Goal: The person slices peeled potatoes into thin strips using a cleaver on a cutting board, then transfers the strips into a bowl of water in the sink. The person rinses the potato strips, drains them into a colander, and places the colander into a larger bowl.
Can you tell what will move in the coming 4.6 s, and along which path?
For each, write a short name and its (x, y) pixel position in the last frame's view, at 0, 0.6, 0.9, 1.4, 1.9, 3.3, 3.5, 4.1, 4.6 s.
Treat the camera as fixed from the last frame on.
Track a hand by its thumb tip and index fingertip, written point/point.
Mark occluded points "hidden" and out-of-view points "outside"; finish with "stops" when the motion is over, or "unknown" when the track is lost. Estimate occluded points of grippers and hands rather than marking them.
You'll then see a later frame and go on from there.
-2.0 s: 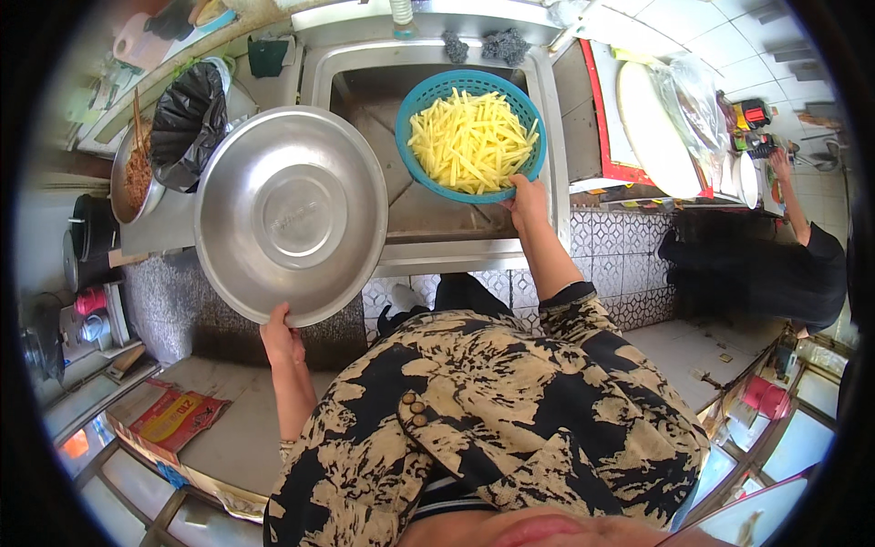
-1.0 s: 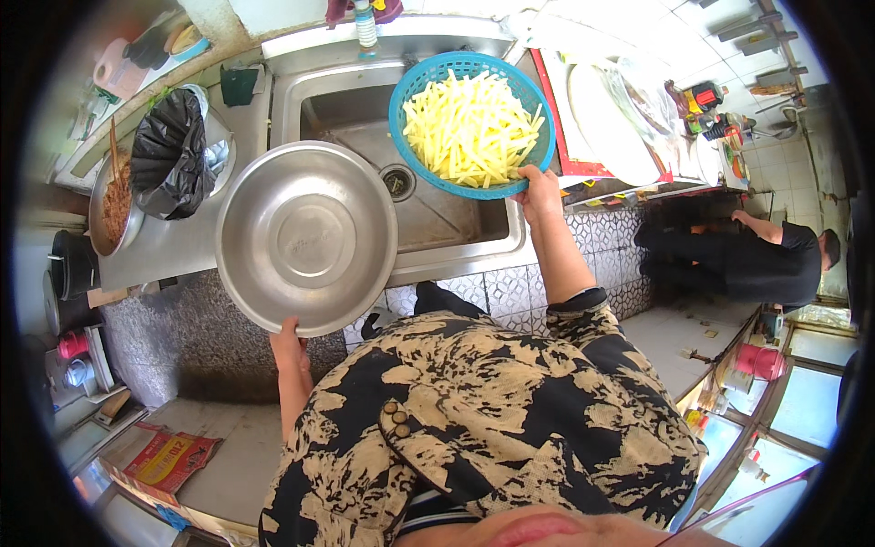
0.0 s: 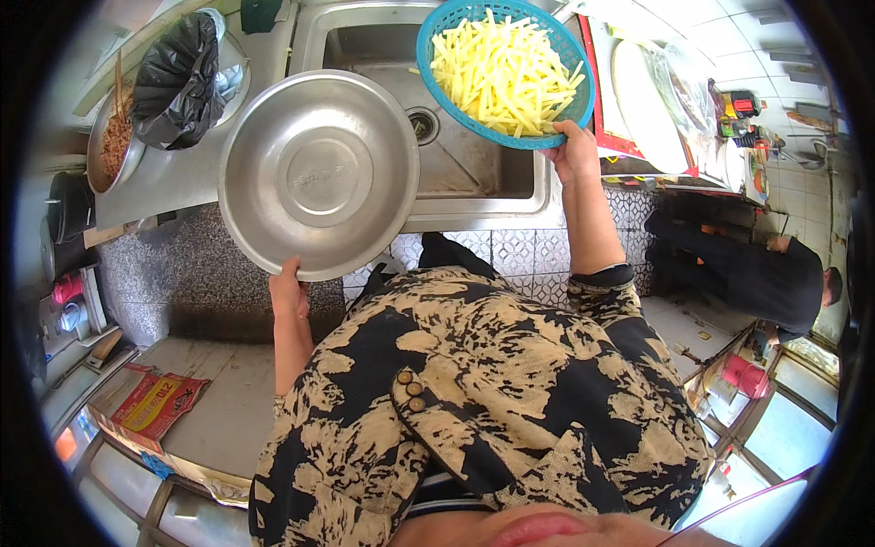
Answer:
large steel basin: (320, 175) (286, 208) (315, 170) (324, 179) (410, 156) (750, 155) (751, 148) (741, 140) (736, 133)
blue colander of potato strips: (506, 71) (383, 111) (331, 159) (330, 174) (420, 152) (751, 156) (753, 149) (742, 141) (737, 134)
white enamel bowl: (734, 167) (734, 167) (734, 167) (734, 167) (734, 167) (742, 129) (736, 131) (764, 196) (785, 177)
left hand: (295, 255)/(295, 253) (305, 248)/(302, 243) (303, 242)/(304, 240) (298, 257)/(297, 256) (337, 256)/(339, 262) (707, 168)/(705, 166) (712, 161)/(710, 159) (709, 152)/(709, 152) (721, 151)/(711, 162)
right hand: (557, 122)/(549, 117) (465, 137)/(457, 126) (397, 139)/(398, 136) (464, 188)/(464, 185) (529, 184)/(518, 186) (736, 146)/(723, 146) (720, 153)/(718, 151) (743, 220)/(740, 221) (768, 203)/(762, 199)

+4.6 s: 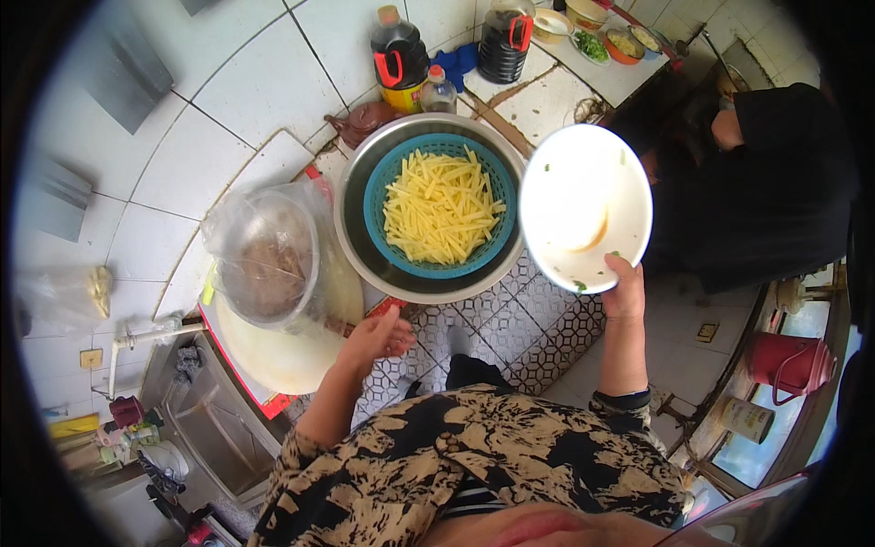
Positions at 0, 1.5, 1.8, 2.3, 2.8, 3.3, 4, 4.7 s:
white enamel bowl: (585, 208) (295, 345) (298, 362) (286, 361) (289, 315) (279, 415) (275, 528) outside
small bottle with red cap: (437, 93) (469, 65) (488, 75) (560, 60) (586, 41) (567, 50) hidden hidden
left hand: (390, 298)/(404, 309) (343, 388)/(324, 376) (346, 405)/(324, 392) (332, 406)/(322, 396) (341, 366)/(317, 355) (337, 423)/(321, 412) (318, 511)/(314, 500) (263, 544)/(262, 540)
right hand: (606, 255)/(607, 234) (462, 74)/(474, 47) (477, 85)/(494, 58) (546, 63)/(571, 47) (583, 62)/(594, 51) (485, 145)/(470, 145) (302, 483)/(302, 475) (204, 493)/(209, 488)

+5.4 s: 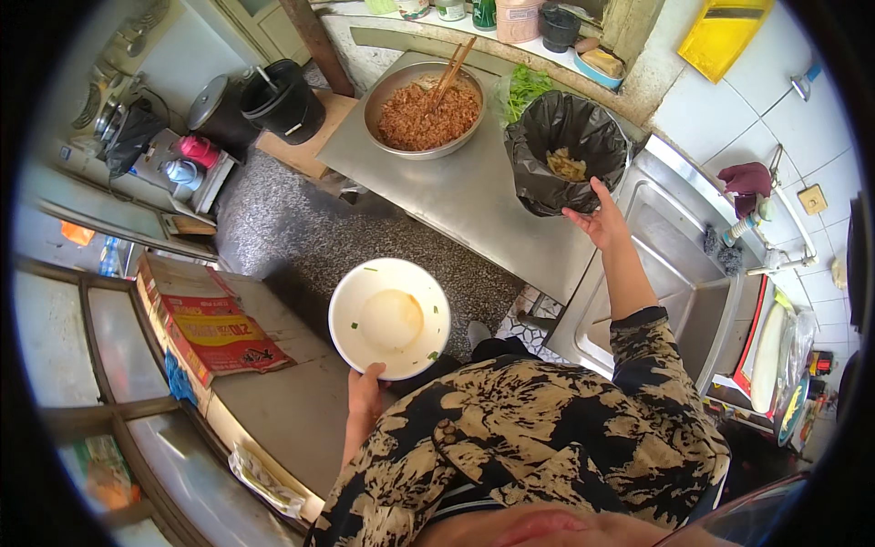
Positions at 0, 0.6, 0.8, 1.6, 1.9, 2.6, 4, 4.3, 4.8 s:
white enamel bowl: (390, 319) (429, 221) (485, 211) (595, 156) stops
small bin with black bag: (567, 153) (616, 196) (658, 344) (548, 425) (556, 384) hidden hidden hidden hidden
white faucet handle: (763, 208) (763, 208) (763, 208) (763, 208) (763, 208) (763, 208) (762, 199) (757, 200) (738, 186)
left hand: (381, 363)/(377, 355) (400, 261)/(406, 255) (448, 241)/(452, 236) (585, 298)/(606, 280) (583, 303)/(604, 275) (579, 307)/(597, 278) (781, 220)/(774, 202) (778, 217)/(771, 199) (702, 224)/(704, 240)
right hand: (596, 174)/(579, 186) (633, 261)/(628, 252) (624, 410)/(635, 395) (532, 439)/(528, 438) (550, 391)/(541, 399) (530, 396)/(522, 401) (691, 321)/(682, 315) (709, 261)/(703, 254) (704, 251)/(715, 237)

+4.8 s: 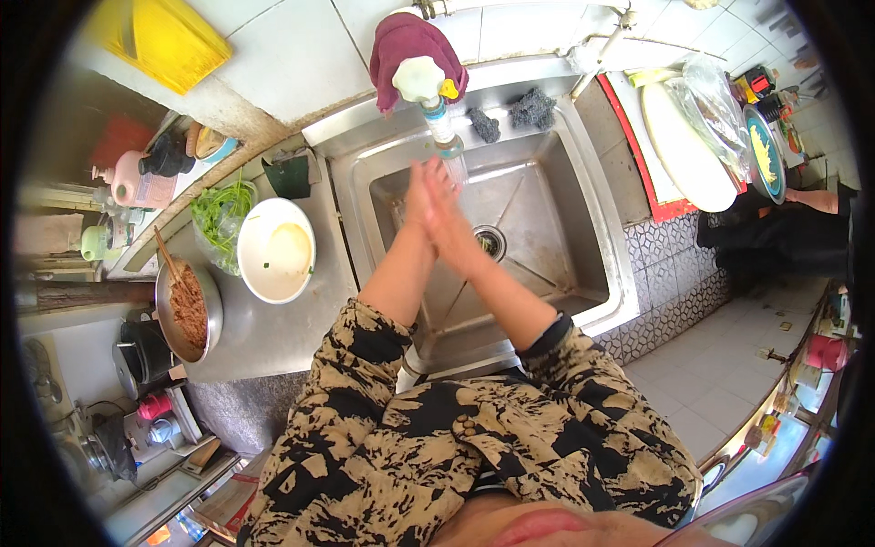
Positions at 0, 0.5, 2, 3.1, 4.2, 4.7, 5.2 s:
white faucet handle: (417, 79) (417, 79) (461, 44) hidden hidden hidden hidden
left hand: (418, 162)/(447, 161) (476, 162)/(472, 166) (371, 440)/(368, 440) (332, 471)/(335, 470) (220, 477)/(224, 480) (195, 460)/(199, 462) (122, 354)/(118, 345)
right hand: (422, 210)/(429, 171) (485, 147)/(470, 143) (437, 123)/(432, 66) (227, 440)/(223, 436) (152, 417)/(146, 413) (129, 383)/(124, 377) (115, 346)/(113, 340)

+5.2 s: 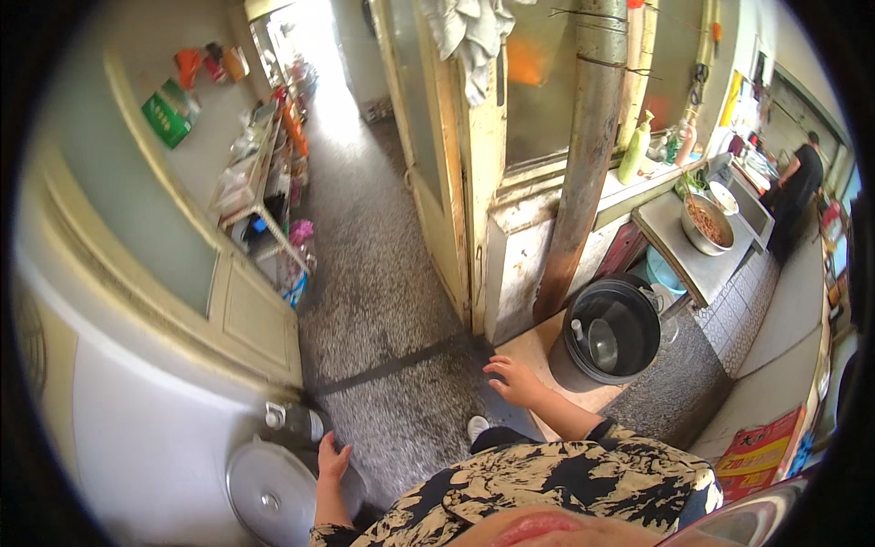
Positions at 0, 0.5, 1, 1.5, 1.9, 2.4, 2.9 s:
grey-white hand towel: (468, 34) (468, 34) (458, 24) (443, 4) outside outside outside
left hand: (351, 449)/(333, 433) (448, 197)/(446, 181) (454, 68)/(452, 68) (441, 60)/(455, 44) (457, 50)/(495, 19) (491, 56)/(505, 49) (471, 45)/(468, 30)
right hand: (491, 384)/(486, 371) (497, 275)/(490, 257) (465, 160)/(462, 142) (477, 37)/(482, 34) (486, 40)/(495, 41) (502, 30)/(493, 33) (488, 42)/(482, 26)

